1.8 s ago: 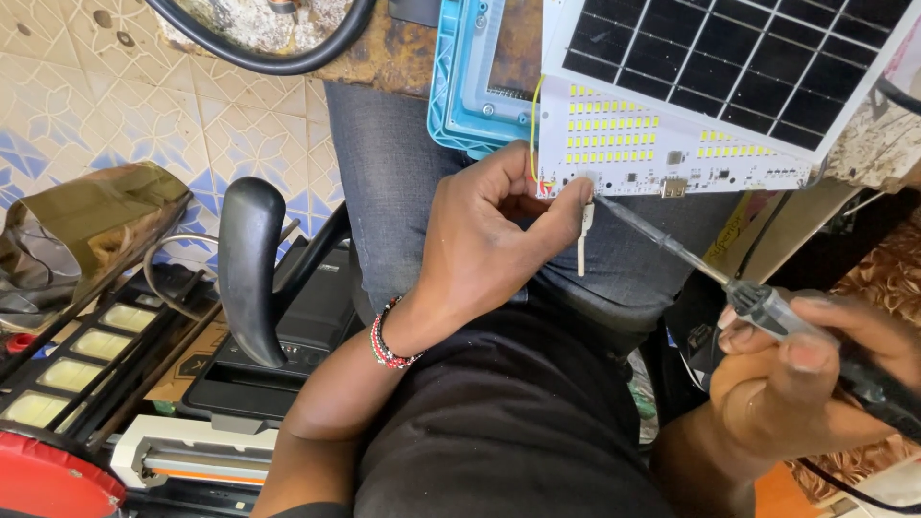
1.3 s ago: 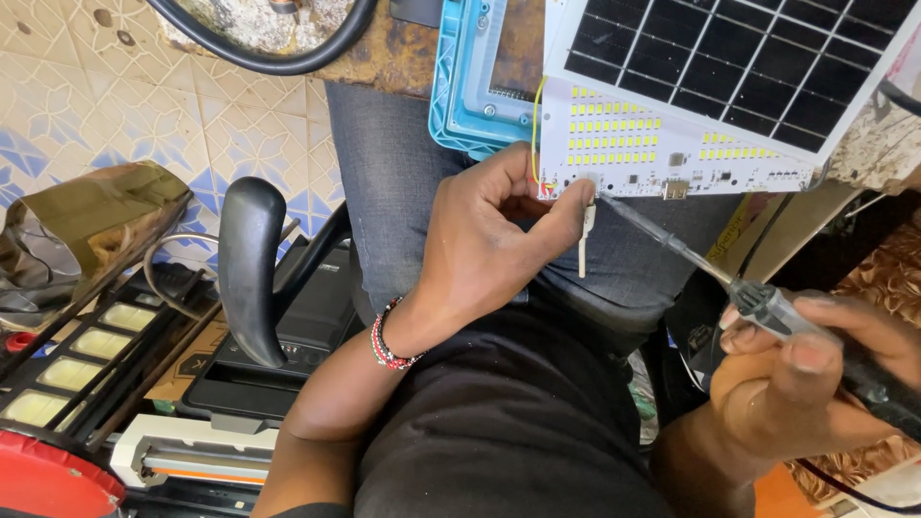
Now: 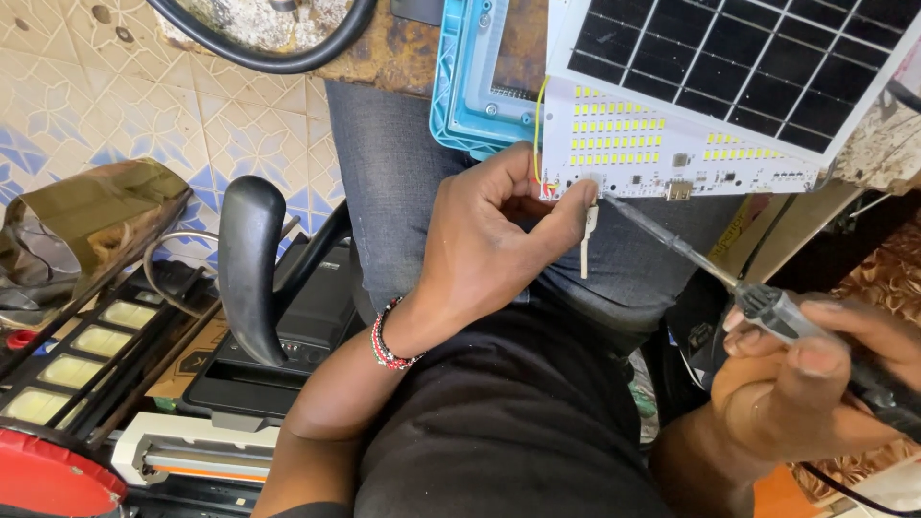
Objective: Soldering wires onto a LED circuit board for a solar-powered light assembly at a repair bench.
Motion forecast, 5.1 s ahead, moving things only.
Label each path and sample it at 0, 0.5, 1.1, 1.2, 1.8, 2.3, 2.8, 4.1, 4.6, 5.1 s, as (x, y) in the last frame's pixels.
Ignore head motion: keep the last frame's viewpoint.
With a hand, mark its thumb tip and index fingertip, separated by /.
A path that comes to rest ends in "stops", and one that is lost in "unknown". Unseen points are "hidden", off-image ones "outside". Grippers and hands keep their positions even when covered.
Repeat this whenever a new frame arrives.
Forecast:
soldering iron: (773, 312) (770, 309) (773, 311) (772, 311) (771, 308) (781, 312) (803, 322) (818, 333) outside outside
left hand: (587, 192)/(526, 223) (587, 190)/(526, 224) (586, 191)/(524, 224) (587, 189)/(522, 223) (586, 190)/(527, 224) (586, 191)/(531, 223) (583, 190)/(540, 221) (562, 175)/(562, 223) (392, 421)/(413, 330) unknown
right hand: (816, 329)/(818, 313) (814, 328)/(820, 311) (826, 333)/(823, 316) (816, 330)/(817, 314) (811, 328)/(819, 311) (820, 336)/(823, 313) (842, 348)/(838, 325) (864, 367)/(861, 328) outside outside

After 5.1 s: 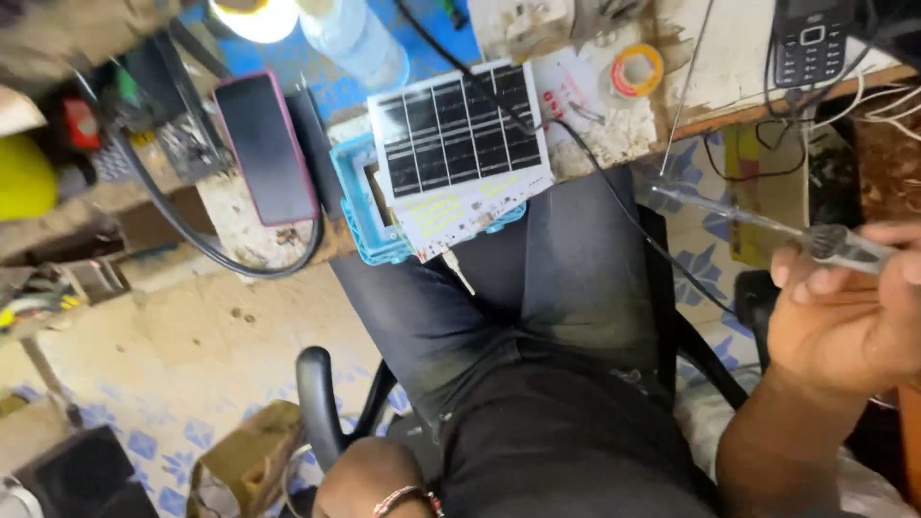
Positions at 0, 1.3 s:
solder wire spool with orange label: (636, 70) (525, 319)

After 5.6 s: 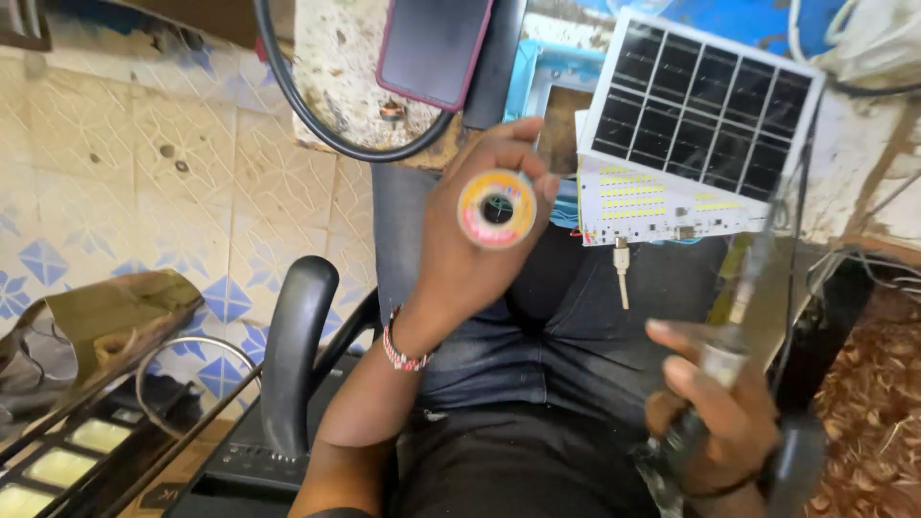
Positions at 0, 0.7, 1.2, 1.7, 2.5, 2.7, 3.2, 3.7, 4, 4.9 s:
soldering iron: (722, 360) (702, 281) (727, 272) (759, 283) outside (711, 492) (696, 447) (687, 445) stops
solder wire spool with orange label: (497, 209) (559, 101) (530, 123) (523, 196) (554, 292) (565, 291) stops
white LED circuit board: (676, 206) (676, 206) (678, 196) (699, 204) stops
small solar panel: (699, 109) (719, 141) (696, 108) (684, 109) (643, 127) stops
blue plastic light housing: (550, 108) (550, 108) (552, 158) (546, 137) (535, 149) (543, 139) stops
left hand: (554, 185)/(542, 182) (612, 113)/(595, 122) (582, 130)/(573, 105) (583, 186)/(574, 174) (613, 280)/(607, 275) (624, 272)/(621, 270) (618, 267)/(615, 262) (615, 266)/(613, 262) (616, 268)/(615, 264) (613, 258)/(610, 261)
right hand: (687, 369)/(666, 343) (626, 297)/(661, 279) (629, 286)/(687, 260) (663, 316)/(717, 277) outside/(727, 486) (721, 471)/(675, 479) (685, 478)/(714, 427) (668, 459)/(707, 425) (670, 456)/(707, 428) (668, 459)/(700, 431)

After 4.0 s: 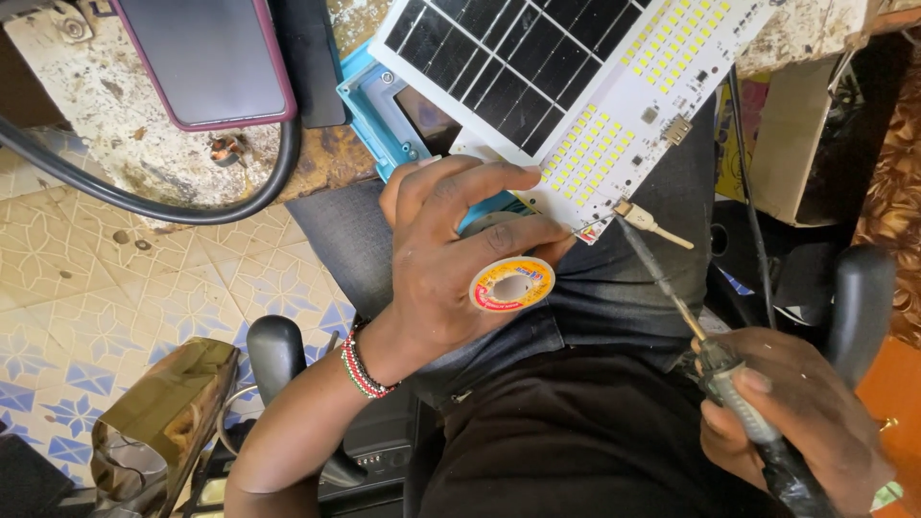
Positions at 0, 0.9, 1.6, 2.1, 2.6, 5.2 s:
soldering iron: (724, 377) (722, 379) (722, 379) (735, 389) (767, 406) outside
solder wire spool with orange label: (512, 285) (508, 284) (509, 283) (511, 285) (512, 283) (566, 276)
white LED circuit board: (635, 101) (634, 101) (636, 101) (637, 102) (635, 104) (707, 33)
small solar panel: (518, 43) (518, 43) (518, 43) (518, 43) (518, 43) outside
blue plastic light housing: (403, 117) (403, 117) (403, 117) (403, 117) (403, 117) (474, 129)
left hand: (566, 232)/(563, 229) (558, 220)/(554, 230) (561, 220)/(555, 230) (566, 225)/(555, 230) (565, 227)/(555, 226) (640, 248)/(628, 243)
right hand: (710, 390)/(740, 362) (708, 395)/(733, 367) (709, 394)/(735, 371) (723, 404)/(752, 376) (737, 430)/(779, 407) outside

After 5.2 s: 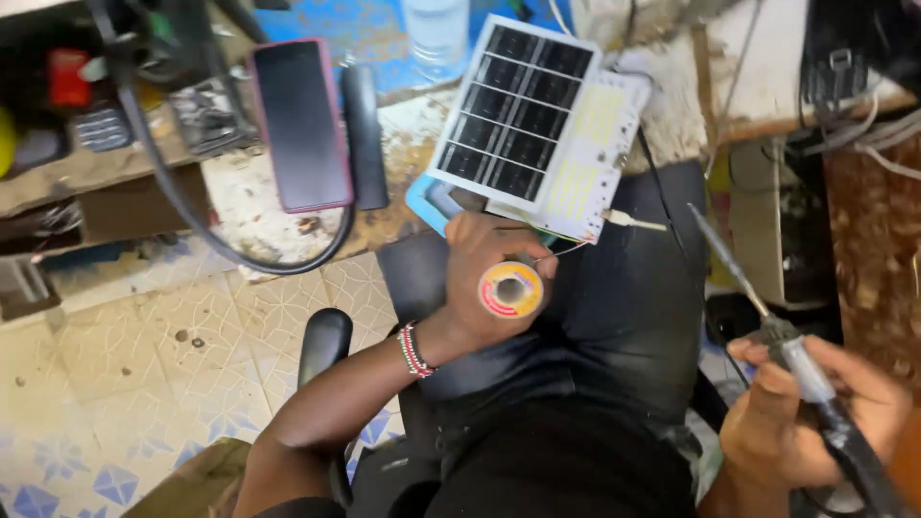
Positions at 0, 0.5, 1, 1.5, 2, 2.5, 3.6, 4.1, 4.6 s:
soldering iron: (796, 360) (740, 422) (720, 392) (722, 397) (721, 415) (723, 438) (657, 360) (653, 358) (672, 361)
solder wire spool with orange label: (509, 291) (540, 231) (551, 223) (549, 221) (549, 225) (545, 225) (583, 379) stops
blue plastic light housing: (449, 206) (433, 191) stops
left hand: (554, 269)/(546, 266) (582, 211)/(583, 210) (595, 199)/(584, 205) (593, 203)/(584, 197) (586, 201)/(584, 201) (589, 190)/(580, 196) (575, 380)/(581, 367) (565, 374)/(585, 357) (565, 368)/(585, 353)
right hand: (767, 362)/(809, 340) (766, 431)/(712, 424) (711, 391)/(710, 385) (731, 420)/(695, 401) (726, 456)/(686, 415) (756, 443)/(691, 442) (642, 379)/(671, 362) (640, 374)/(667, 362) (667, 380)/(691, 363)

